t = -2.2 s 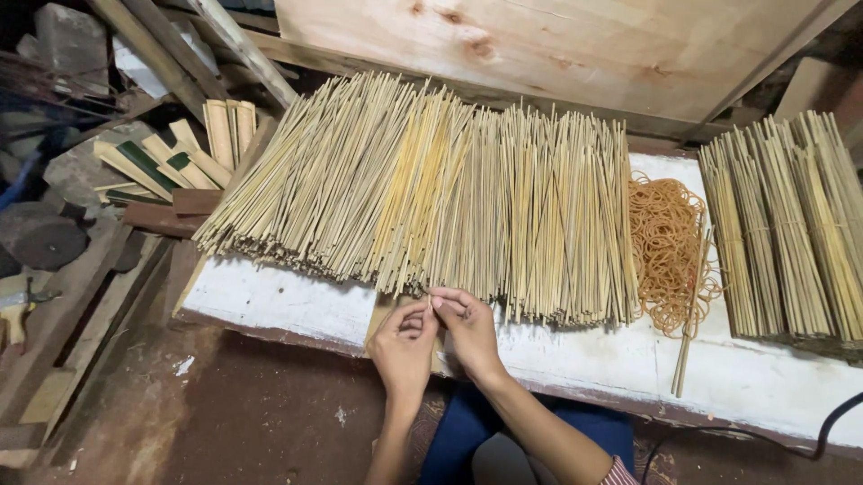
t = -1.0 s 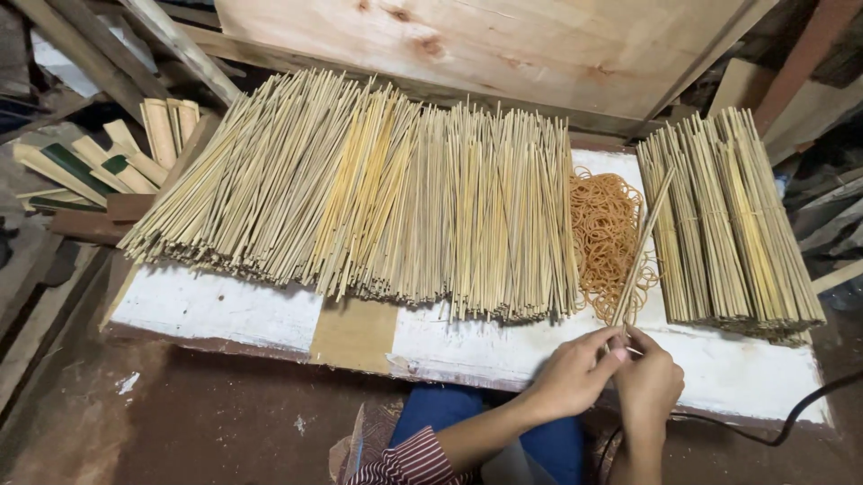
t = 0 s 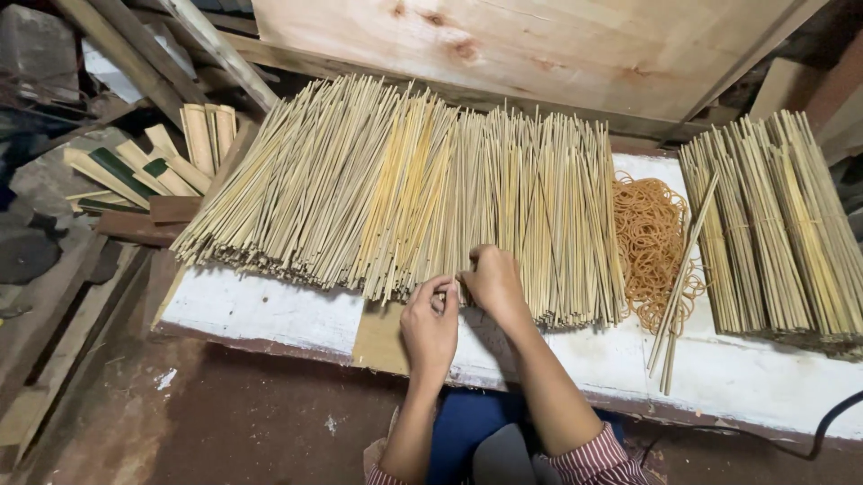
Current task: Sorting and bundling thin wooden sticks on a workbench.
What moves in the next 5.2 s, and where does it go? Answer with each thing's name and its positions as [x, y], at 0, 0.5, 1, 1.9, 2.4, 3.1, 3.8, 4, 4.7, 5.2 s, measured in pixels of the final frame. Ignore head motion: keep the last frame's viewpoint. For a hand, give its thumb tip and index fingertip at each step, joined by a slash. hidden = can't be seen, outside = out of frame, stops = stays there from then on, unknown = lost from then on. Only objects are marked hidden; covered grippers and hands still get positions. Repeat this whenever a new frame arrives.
small bunch of thin bamboo sticks: hidden [480, 183] [689, 269] hidden hidden hidden hidden hidden hidden hidden
small bunch of thin bamboo sticks: hidden hidden hidden hidden hidden [465, 212] [527, 192] [638, 231] hidden hidden
left hand: [452, 295]/[450, 281] [476, 302]/[473, 279] [665, 366]/[667, 340] [460, 266]/[461, 271] [453, 278]/[457, 276] [447, 279]/[446, 271] [494, 286]/[499, 272] [608, 328]/[613, 315] [527, 273]/[527, 270] [449, 262]/[442, 256]
right hand: [462, 275]/[470, 261] [473, 281]/[475, 264] [666, 342]/[672, 339] [474, 257]/[477, 252] [459, 265]/[461, 265] [474, 260]/[470, 250] [504, 264]/[511, 246] [610, 311]/[623, 289] [560, 284]/[562, 275] [464, 256]/[474, 243]

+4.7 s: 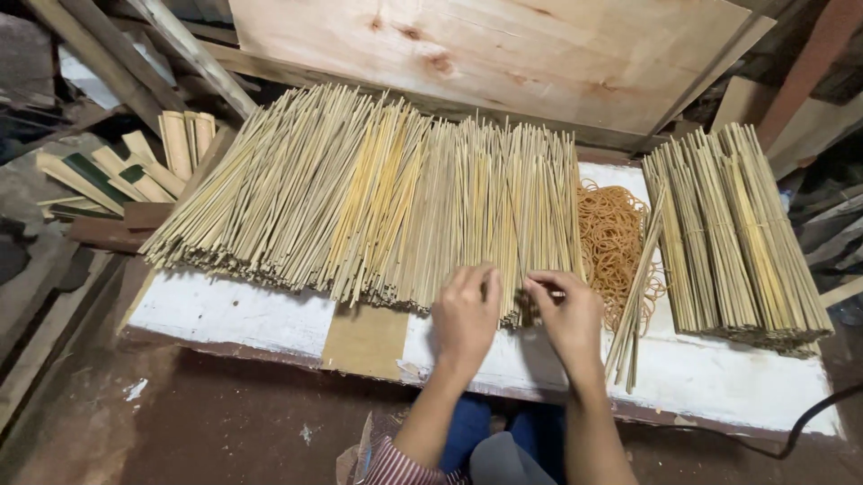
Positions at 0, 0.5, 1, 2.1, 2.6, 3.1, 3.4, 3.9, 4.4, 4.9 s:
left hand: [494, 275]/[495, 273] [424, 267]/[417, 262] [424, 270]/[421, 269] [633, 340]/[641, 332] [493, 275]/[489, 268] [411, 279]/[405, 270] [407, 275]/[404, 276] [422, 279]/[421, 281] [424, 273]/[423, 268] [437, 266]/[431, 256]
right hand: [528, 286]/[529, 277] [437, 261]/[447, 249] [444, 254]/[446, 249] [642, 329]/[649, 320] [524, 292]/[528, 278] [432, 276]/[442, 258] [436, 272]/[445, 248] [436, 269]/[445, 249] [440, 266]/[439, 259] [450, 266]/[454, 254]

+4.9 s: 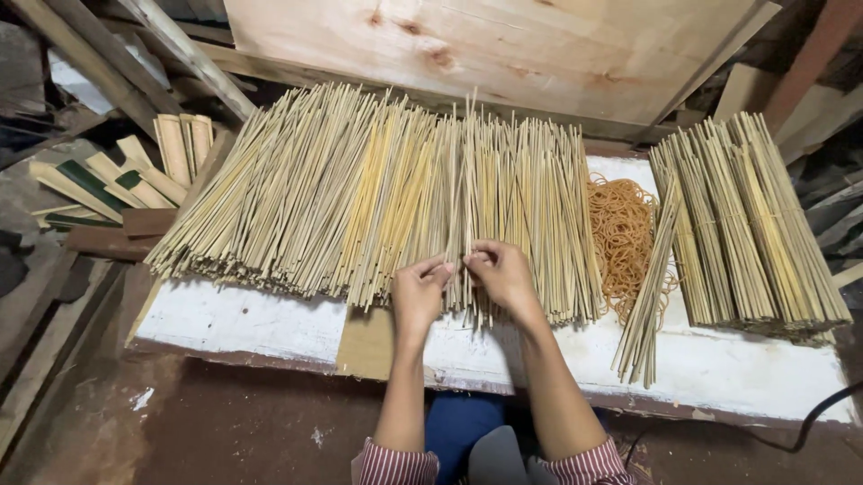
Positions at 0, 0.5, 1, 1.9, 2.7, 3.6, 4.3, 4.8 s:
small bunch of thin bamboo sticks: [462, 209] [658, 264] hidden hidden hidden hidden hidden hidden
small bunch of thin bamboo sticks: hidden hidden hidden hidden [454, 210] [657, 276] hidden hidden
left hand: [453, 268]/[445, 257] [645, 334]/[650, 315] [544, 276]/[542, 277] [435, 277]/[440, 280] [439, 273]/[440, 276] [658, 346]/[655, 306] [425, 274]/[423, 265] [427, 280]/[423, 280]
right hand: [466, 267]/[468, 254] [652, 322]/[657, 311] [575, 281]/[578, 271] [449, 268]/[455, 257] [454, 256]/[454, 249] [664, 315]/[671, 307] [434, 273]/[449, 263] [437, 272]/[448, 253]

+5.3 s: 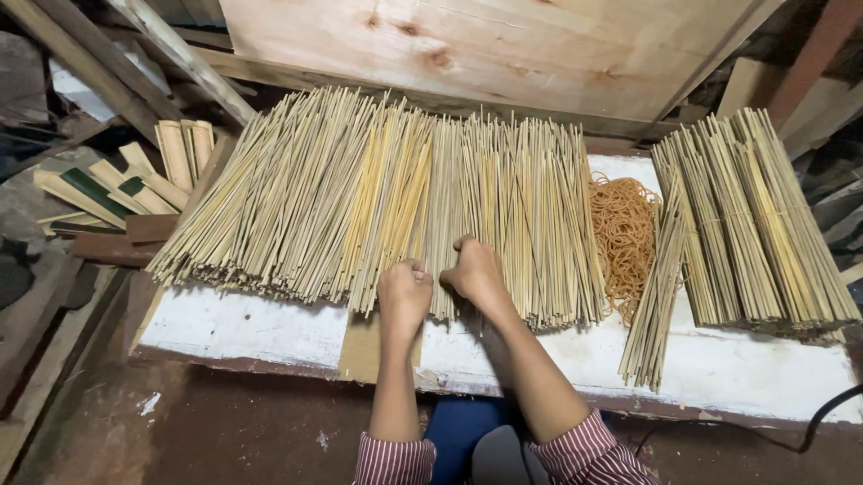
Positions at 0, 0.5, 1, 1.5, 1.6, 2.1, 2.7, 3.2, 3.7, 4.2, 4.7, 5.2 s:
small bunch of thin bamboo sticks: hidden [438, 222] [461, 195] [676, 253] [673, 273] hidden hidden hidden hidden hidden hidden hidden
small bunch of thin bamboo sticks: hidden hidden hidden hidden hidden hidden hidden hidden [451, 206] [469, 194] [613, 215] [668, 281]
left hand: [430, 286]/[429, 283] [433, 283]/[432, 279] [452, 278]/[447, 269] [656, 352]/[651, 342] [662, 354]/[652, 339] [467, 271]/[464, 262] [423, 278]/[424, 270] [428, 281]/[433, 275] [437, 278]/[430, 274] [434, 276]/[435, 278] [574, 316]/[571, 302] [657, 342]/[654, 323]
right hand: [442, 284]/[454, 259] [437, 279]/[452, 260] [458, 261]/[467, 242] [656, 330]/[664, 318] [657, 326]/[666, 318] [508, 283]/[507, 270] [439, 272]/[439, 254] [432, 274]/[444, 255] [458, 268]/[461, 260] [469, 271]/[473, 256] [573, 298]/[581, 282] [650, 320]/[671, 313]

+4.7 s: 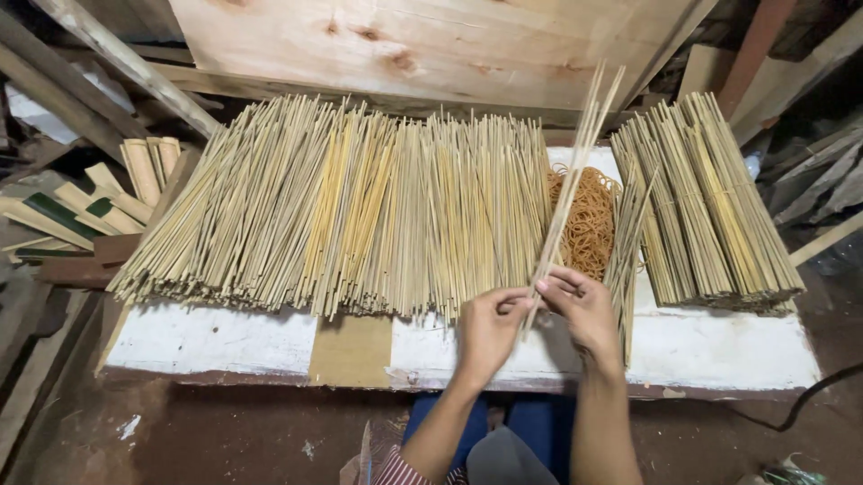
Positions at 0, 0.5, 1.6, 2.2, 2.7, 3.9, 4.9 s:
small bunch of thin bamboo sticks: [565, 202] [628, 264] hidden hidden hidden hidden hidden
left hand: [533, 303]/[530, 290] [617, 324]/[614, 305] [408, 280]/[397, 272] [409, 282]/[396, 274] [419, 282]/[401, 277] [444, 299]/[435, 280] [425, 276]/[423, 271]
right hand: [534, 286]/[543, 271] [616, 303]/[636, 296] [420, 265]/[420, 258] [421, 259]/[428, 251] [418, 263]/[428, 256] [438, 274]/[440, 252] [460, 273]/[459, 260]

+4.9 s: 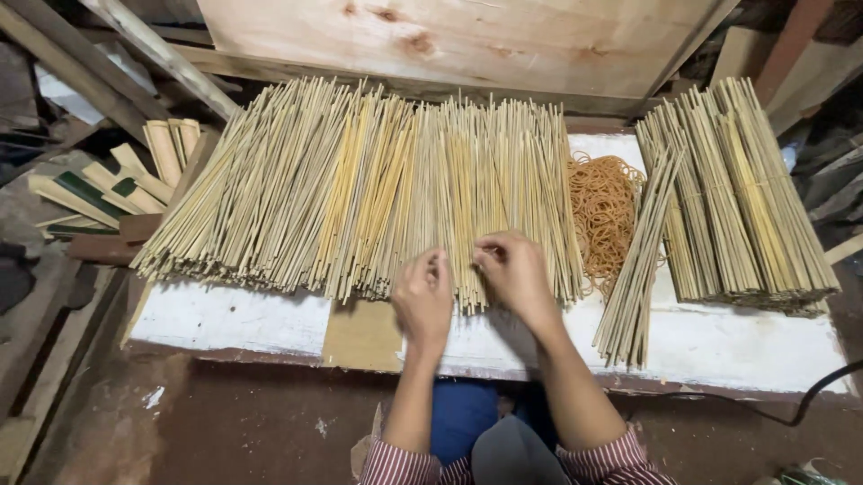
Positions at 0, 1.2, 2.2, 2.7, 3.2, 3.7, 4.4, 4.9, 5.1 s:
small bunch of thin bamboo sticks: hidden [442, 203] [455, 189] [638, 226] [638, 251] hidden hidden hidden hidden
left hand: [441, 261]/[439, 256] [440, 257]/[432, 258] [437, 276]/[435, 261] [599, 318]/[610, 302] [604, 304]/[608, 290] [422, 262]/[420, 253] [438, 261]/[435, 258] [439, 269]/[438, 264] [444, 273]/[436, 268]
right hand: [477, 259]/[476, 246] [450, 246]/[445, 233] [447, 250]/[453, 233] [607, 296]/[622, 286] [605, 285]/[622, 273] [434, 255]/[434, 243] [445, 248]/[438, 239] [451, 238]/[462, 222] [452, 237]/[453, 230]

